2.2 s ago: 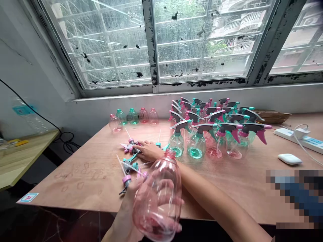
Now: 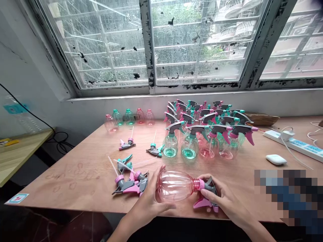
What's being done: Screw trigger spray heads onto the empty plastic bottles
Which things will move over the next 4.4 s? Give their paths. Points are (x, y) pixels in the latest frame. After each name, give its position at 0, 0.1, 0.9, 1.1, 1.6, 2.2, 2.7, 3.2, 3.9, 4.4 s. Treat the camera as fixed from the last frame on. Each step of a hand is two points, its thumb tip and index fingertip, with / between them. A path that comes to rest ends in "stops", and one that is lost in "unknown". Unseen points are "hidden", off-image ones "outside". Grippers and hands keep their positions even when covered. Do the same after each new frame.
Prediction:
clear pink plastic bottle: (176, 186) (177, 186) (180, 188) (181, 188) (181, 191) (181, 192) (182, 191) stops
pink and grey trigger spray head: (208, 192) (211, 193) (214, 196) (213, 196) (214, 198) (215, 197) (215, 197) stops
left hand: (176, 207)/(164, 166) (176, 208)/(166, 167) (174, 208)/(164, 167) (176, 211)/(165, 169) (176, 215)/(164, 167) (175, 216)/(163, 168) (172, 212)/(165, 170) (173, 211)/(164, 169) stops
right hand: (201, 187)/(198, 183) (203, 189)/(199, 184) (203, 196)/(203, 191) (204, 196)/(201, 188) (203, 196)/(202, 192) (202, 196)/(202, 193) (202, 194)/(203, 192) (203, 193)/(202, 192) (204, 191)/(202, 188) (206, 193)/(203, 189)

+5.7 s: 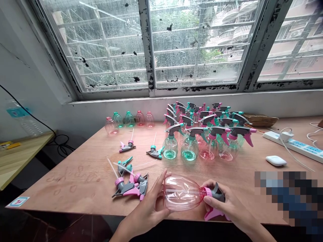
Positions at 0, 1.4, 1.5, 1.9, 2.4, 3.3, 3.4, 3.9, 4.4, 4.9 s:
left hand: (170, 213)/(165, 171) (174, 218)/(165, 172) (174, 217)/(165, 172) (173, 215)/(165, 171) (172, 215)/(165, 171) (174, 216)/(165, 172) (172, 214)/(165, 172) (173, 216)/(166, 173) (174, 218)/(166, 172) (174, 220)/(166, 172)

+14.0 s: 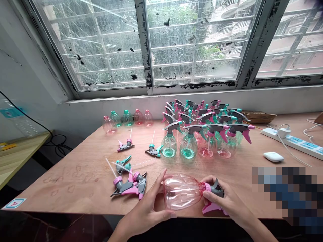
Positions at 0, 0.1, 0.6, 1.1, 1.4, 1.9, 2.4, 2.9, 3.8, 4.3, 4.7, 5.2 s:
left hand: (173, 216)/(165, 170) (173, 215)/(164, 170) (170, 210)/(165, 170) (171, 214)/(165, 171) (175, 220)/(164, 170) (174, 218)/(165, 170) (173, 216)/(165, 171) (173, 216)/(165, 170) (175, 220)/(165, 170) (173, 215)/(164, 170) (173, 214)/(164, 170) (171, 211)/(164, 171)

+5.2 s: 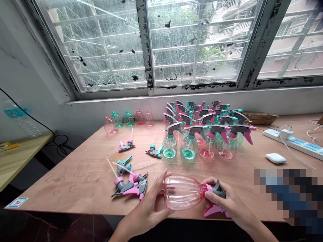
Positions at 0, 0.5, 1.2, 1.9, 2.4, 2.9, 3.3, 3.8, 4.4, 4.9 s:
left hand: (172, 212)/(165, 171) (171, 213)/(165, 171) (175, 221)/(166, 171) (175, 221)/(165, 171) (170, 212)/(165, 171) (170, 212)/(164, 172) (174, 216)/(165, 171) (175, 219)/(165, 171) (174, 217)/(165, 172) (174, 220)/(165, 172)

